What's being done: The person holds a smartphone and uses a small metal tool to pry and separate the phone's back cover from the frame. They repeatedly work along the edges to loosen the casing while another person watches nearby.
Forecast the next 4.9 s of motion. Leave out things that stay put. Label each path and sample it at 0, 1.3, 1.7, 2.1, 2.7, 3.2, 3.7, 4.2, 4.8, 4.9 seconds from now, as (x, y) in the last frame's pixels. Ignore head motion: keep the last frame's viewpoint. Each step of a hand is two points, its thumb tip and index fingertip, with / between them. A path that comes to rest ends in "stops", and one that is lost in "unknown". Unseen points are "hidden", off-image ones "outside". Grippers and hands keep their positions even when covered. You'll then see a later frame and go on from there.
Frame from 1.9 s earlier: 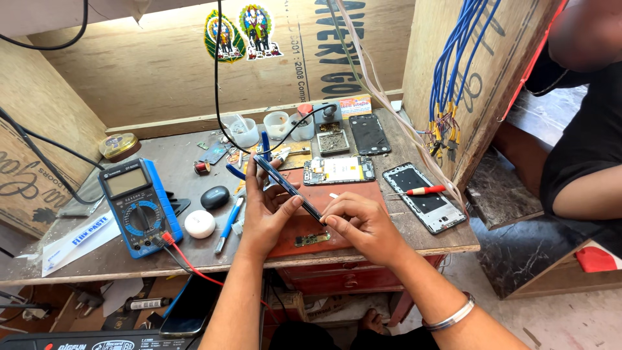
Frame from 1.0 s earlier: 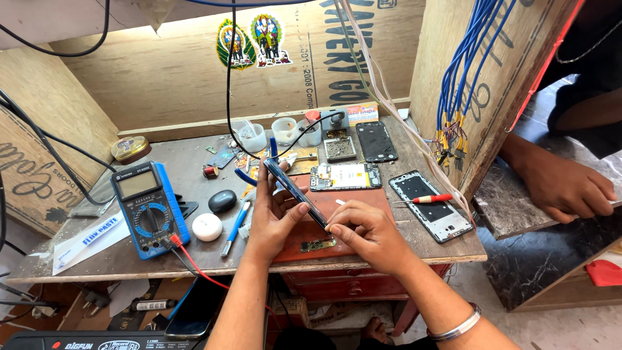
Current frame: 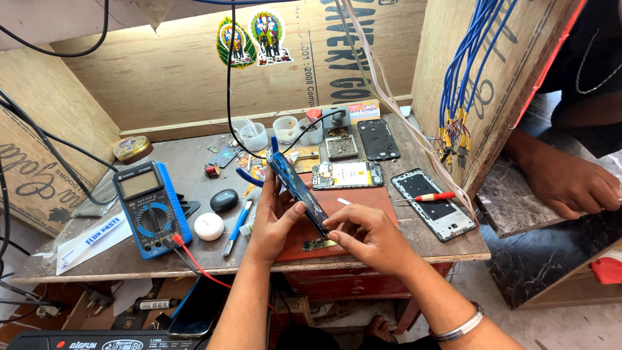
blue smartphone: (298, 193) (192, 196) (212, 173) (174, 134) (32, 40) outside hidden hidden hidden hidden
left hand: (303, 205)/(274, 160) (200, 238)/(170, 168) (219, 204)/(190, 141) (207, 193)/(193, 125) (34, 125)/(38, 14) outside unknown
right hand: (334, 237)/(328, 228) (216, 249)/(216, 238) (232, 216)/(231, 206) (213, 195)/(218, 192) (46, 128)/(64, 129) outside unknown

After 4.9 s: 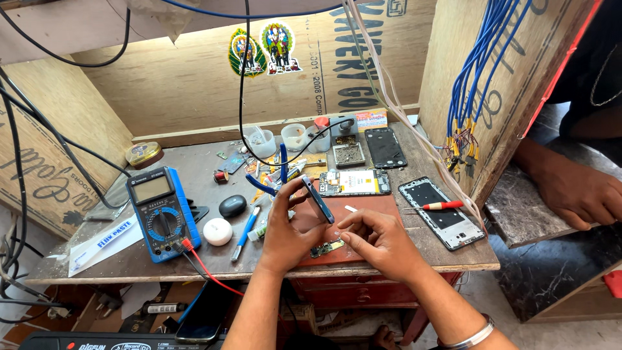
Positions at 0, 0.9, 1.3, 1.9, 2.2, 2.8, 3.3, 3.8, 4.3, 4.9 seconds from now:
blue smartphone: (318, 199) (385, 229) (363, 294) (345, 221) (332, 216) (326, 208) (341, 207) (338, 204) (317, 211) (322, 210)
left hand: (330, 225)/(303, 178) (383, 276)/(354, 208) (379, 316)/(323, 220) (365, 250)/(315, 180) (345, 240)/(309, 185) (328, 222)/(305, 192) (322, 208)/(321, 202) (316, 203)/(316, 196) (308, 201)/(297, 186) (303, 202)/(295, 196)
right hand: (345, 237)/(342, 231) outside/(427, 317) outside (414, 303)/(408, 284) (371, 252)/(370, 232) (338, 234)/(339, 202) (375, 209)/(370, 184) (366, 218)/(349, 193) (353, 216)/(346, 203) (353, 205)/(358, 200)

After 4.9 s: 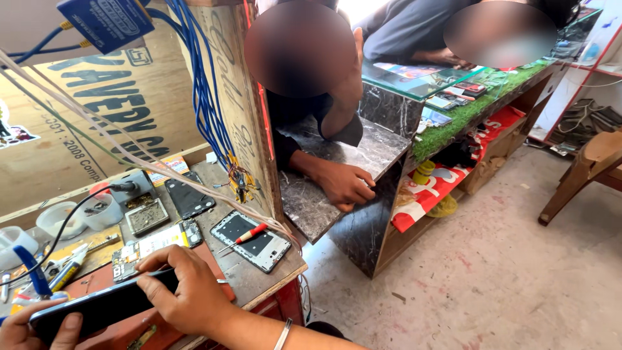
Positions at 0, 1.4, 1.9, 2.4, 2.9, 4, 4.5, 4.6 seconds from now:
left hand: (75, 305)/(55, 303) (57, 309)/(63, 304) (60, 314)/(64, 309) (56, 320)/(60, 316) (61, 315)/(64, 315) (68, 312)/(69, 314) (66, 316)/(68, 318) (65, 317)/(66, 318)
right hand: (144, 280)/(151, 269) (122, 287)/(127, 277) (123, 297)/(129, 289) (123, 302)/(129, 293) (123, 301)/(128, 291) (170, 264)/(172, 259) (131, 297)/(137, 290) (131, 298)/(136, 291)

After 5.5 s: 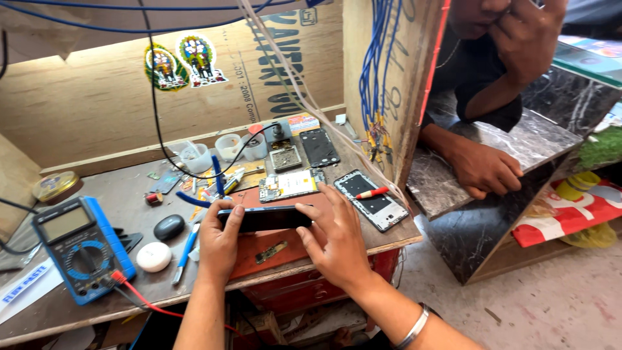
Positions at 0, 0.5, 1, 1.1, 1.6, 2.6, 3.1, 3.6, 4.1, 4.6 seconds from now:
left hand: (240, 209)/(239, 211) (218, 208)/(223, 208) (221, 211)/(223, 210) (229, 211)/(231, 212) (226, 211)/(231, 211) (232, 214)/(225, 196) (238, 208)/(228, 188) (241, 207)/(228, 183) (241, 206)/(228, 182) (240, 202)/(235, 190)
right hand: (302, 230)/(301, 206) (317, 234)/(316, 215) (309, 240)/(318, 198) (311, 238)/(322, 196) (331, 220)/(326, 204) (311, 226)/(320, 215) (317, 234)/(315, 228) (319, 237)/(317, 232) (319, 237)/(316, 231) (320, 232)/(319, 227)

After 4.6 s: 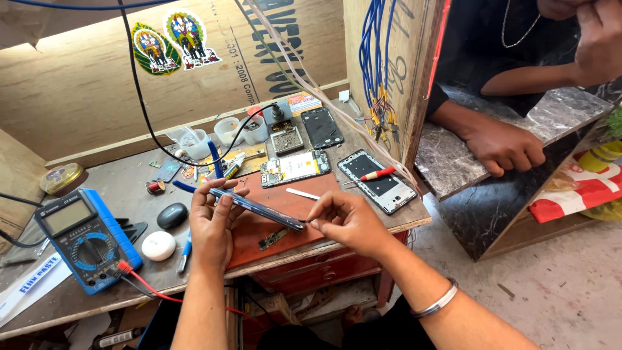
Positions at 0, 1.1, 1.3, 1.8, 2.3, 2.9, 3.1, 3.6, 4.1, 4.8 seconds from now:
blue smartphone: (258, 209) (260, 207) (261, 207) (253, 211) (236, 216) (221, 213) (242, 214) (252, 215) stops
small metal pry tool: (304, 222) (309, 224) (310, 225) (299, 229) (293, 230) (285, 232) (283, 232) (305, 238) (329, 219) hidden
left hand: (227, 196)/(222, 183) (228, 195)/(227, 186) (230, 195)/(228, 186) (221, 198)/(220, 189) (207, 204)/(206, 193) (204, 203)/(204, 189) (209, 203)/(209, 189) (216, 201)/(217, 194) stops
right hand: (315, 225)/(314, 220) (317, 228)/(317, 222) (317, 228)/(318, 222) (310, 233)/(306, 229) (273, 231)/(265, 228) (249, 222)/(248, 214) (287, 235)/(285, 227) (314, 243)/(311, 237) (338, 227)/(340, 224) (329, 187)/(309, 193)

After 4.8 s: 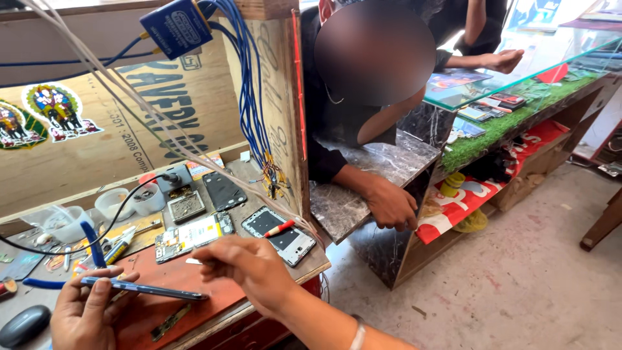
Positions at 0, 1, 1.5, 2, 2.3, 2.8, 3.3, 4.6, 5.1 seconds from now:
blue smartphone: (144, 289) (148, 285) (149, 282) (143, 277) (146, 277) (145, 279) (134, 274) (150, 265) (152, 265)
small metal pry tool: hidden hidden hidden hidden hidden hidden (191, 251) (198, 249) (206, 237)
left hand: (99, 282)/(104, 274) (103, 279)/(108, 269) (102, 276)/(104, 268) (99, 268)/(99, 261) (100, 270)/(100, 262) (101, 272)/(97, 259) (87, 282)/(71, 269) (111, 269)/(102, 253) (115, 268)/(110, 262)
right hand: (223, 247)/(205, 255) (212, 258)/(203, 253) (211, 256)/(203, 252) (207, 252)/(201, 246) (206, 254)/(200, 248) (197, 266)/(191, 260) (201, 254)/(197, 249) (208, 254)/(204, 249) (216, 242)/(211, 237)

